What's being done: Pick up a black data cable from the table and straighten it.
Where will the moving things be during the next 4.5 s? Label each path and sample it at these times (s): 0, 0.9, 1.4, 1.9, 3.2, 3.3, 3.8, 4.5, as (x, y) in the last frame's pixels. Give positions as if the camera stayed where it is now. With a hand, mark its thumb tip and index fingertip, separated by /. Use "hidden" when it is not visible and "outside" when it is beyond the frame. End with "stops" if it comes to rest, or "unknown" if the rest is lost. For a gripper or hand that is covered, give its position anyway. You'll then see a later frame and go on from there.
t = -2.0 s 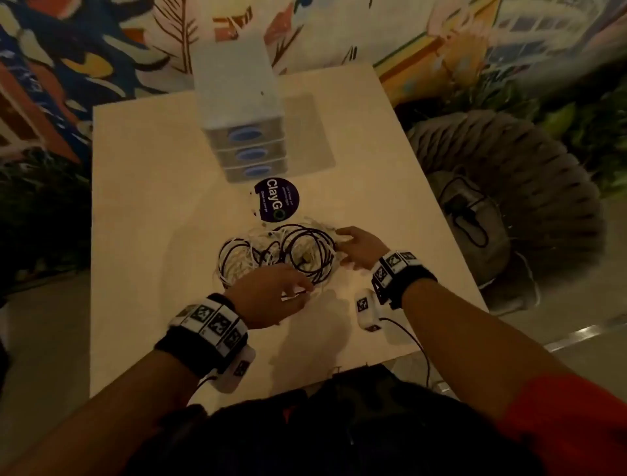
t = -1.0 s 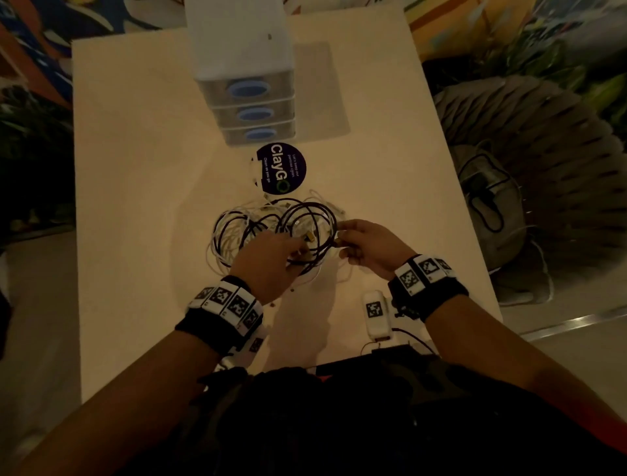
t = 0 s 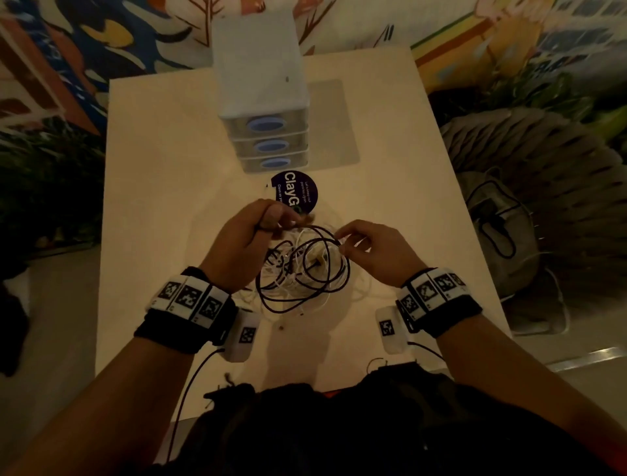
black data cable: (304, 265) (319, 261) (324, 265) (318, 262) (313, 236) (313, 232) (322, 237) (310, 225)
tangle of white cables: (296, 270) (302, 260) (307, 256) (301, 258) (299, 269) (300, 268) (301, 254) (301, 267)
left hand: (276, 206)/(295, 218) (301, 239)/(300, 232) (302, 241)/(299, 238) (293, 226)/(299, 221) (316, 210)/(325, 211) (317, 209)/(326, 210) (326, 249)/(321, 229) (311, 233)/(314, 227)
right hand: (340, 247)/(336, 235) (380, 256)/(378, 248) (392, 272)/(371, 273) (357, 255)/(358, 249) (312, 258)/(310, 246) (315, 252)/(312, 251) (322, 220)/(312, 236) (308, 270)/(299, 265)

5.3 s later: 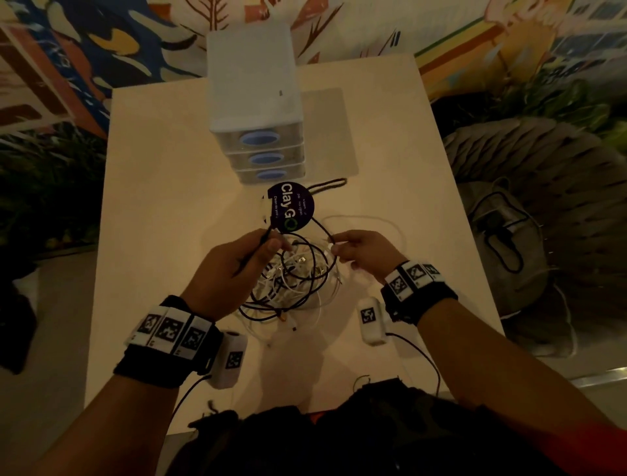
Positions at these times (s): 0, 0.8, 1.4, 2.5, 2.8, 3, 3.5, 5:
black data cable: (296, 255) (324, 270) (311, 278) (324, 280) (327, 285) (325, 283) (328, 283) (324, 251)
tangle of white cables: (291, 277) (289, 267) (258, 261) stops
left hand: (274, 241)/(289, 247) (314, 262)/(303, 287) (272, 235)/(278, 224) (318, 242)/(309, 216) (337, 256)/(332, 260) (328, 250)/(329, 254) (324, 247)/(319, 257) (340, 214)/(327, 239)
right hand: (333, 249)/(331, 243) (360, 268)/(360, 260) (329, 296)/(331, 277) (330, 235)/(338, 235) (319, 235)/(325, 236) (329, 240)/(323, 250) (334, 254)/(335, 247) (324, 257)/(325, 242)

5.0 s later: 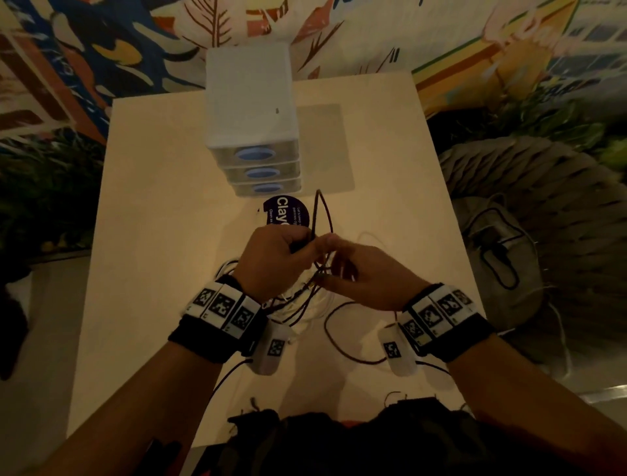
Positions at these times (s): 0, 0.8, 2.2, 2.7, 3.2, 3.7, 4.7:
black data cable: (315, 270) (328, 265) (305, 264) (320, 268) (326, 259) (342, 276) (328, 273)
left hand: (332, 235)/(319, 258) (328, 274)/(328, 261) (315, 251)/(315, 237) (327, 276)/(331, 277) (303, 254)/(312, 252) (289, 293)/(294, 268) (266, 254)/(277, 268)
right hand: (315, 276)/(317, 260) (337, 235)/(330, 248) (310, 284)/(310, 279) (333, 244)/(334, 231) (327, 266)/(325, 265) (415, 206)/(399, 193) (371, 294)/(365, 289)

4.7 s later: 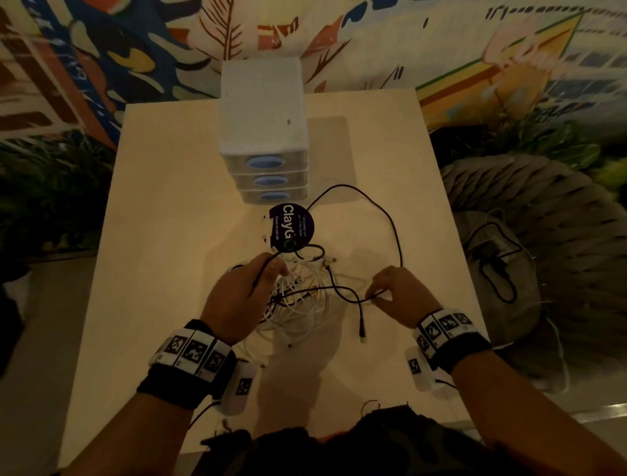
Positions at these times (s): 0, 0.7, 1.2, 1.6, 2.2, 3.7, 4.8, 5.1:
black data cable: (333, 280) (318, 258) (323, 258) (318, 272) (318, 277) (323, 280) (300, 290) (319, 297)
left hand: (275, 258)/(285, 273) (235, 248)/(259, 263) (258, 256)/(277, 278) (254, 242)/(291, 285) (304, 293)/(295, 263) (274, 288)/(277, 282) (252, 260)/(258, 247) (233, 302)/(216, 346)
right hand: (373, 302)/(368, 297) (391, 268)/(386, 268) (314, 289)/(307, 278) (316, 298)/(309, 292) (333, 310)/(305, 293) (399, 271)/(408, 276) (327, 306)/(323, 313) (326, 307)/(319, 310)

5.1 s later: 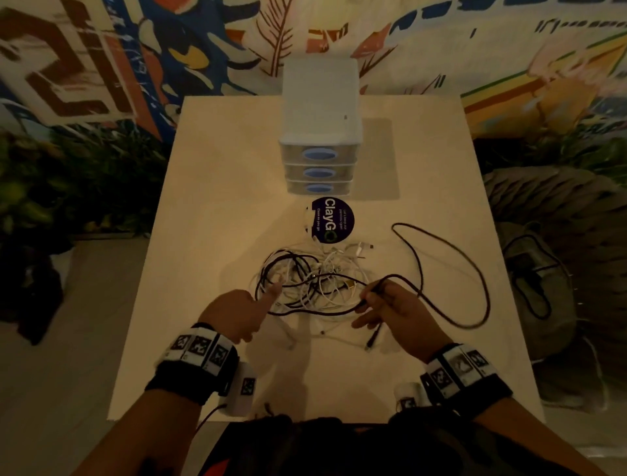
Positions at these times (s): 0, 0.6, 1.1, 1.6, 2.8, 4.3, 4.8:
black data cable: (362, 285) (335, 286) (324, 286) (318, 282) (330, 279) (343, 261) (333, 256)
left hand: (281, 281)/(259, 322) (248, 251)/(257, 248) (261, 250)/(272, 242) (283, 249)/(279, 239) (288, 271)/(286, 232) (349, 282)/(352, 284) (284, 218)/(293, 222)
right hand: (369, 294)/(362, 297) (348, 364)/(365, 385) (351, 266)/(347, 248) (312, 242)/(316, 238) (374, 231)/(371, 221) (354, 233)/(345, 240) (343, 322)/(353, 325)

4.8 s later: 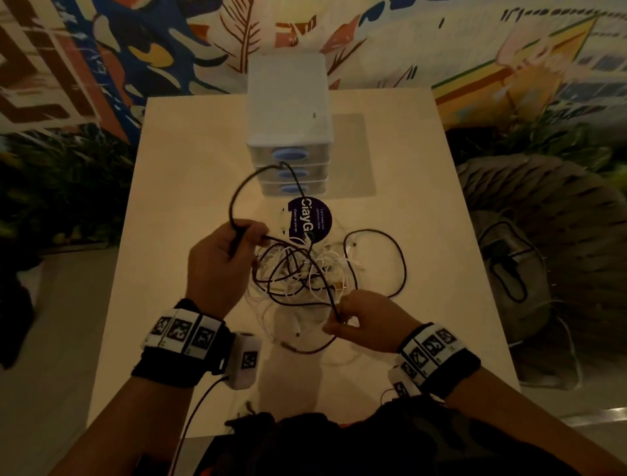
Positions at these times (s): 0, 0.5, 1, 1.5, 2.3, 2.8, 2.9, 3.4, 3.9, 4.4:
black data cable: (309, 260) (306, 263) (303, 263) (307, 240) (324, 234) (318, 239) (318, 267) (318, 212) (318, 244) (336, 255)
left hand: (254, 225)/(264, 229) (262, 233)/(268, 234) (284, 231)/(285, 227) (269, 226)/(271, 231) (299, 214)/(303, 225) (296, 214)/(297, 211) (282, 228)/(279, 206) (248, 233)/(254, 228) (236, 193)/(238, 188) (235, 205)/(232, 211)
right hand: (323, 327)/(334, 327) (388, 241)/(382, 253) (355, 259)/(371, 181) (391, 167)/(373, 194) (421, 198)/(407, 206) (275, 276)/(274, 276) (276, 255)/(271, 259) (310, 189)/(297, 210) (265, 282)/(266, 273) (357, 264)/(357, 273)

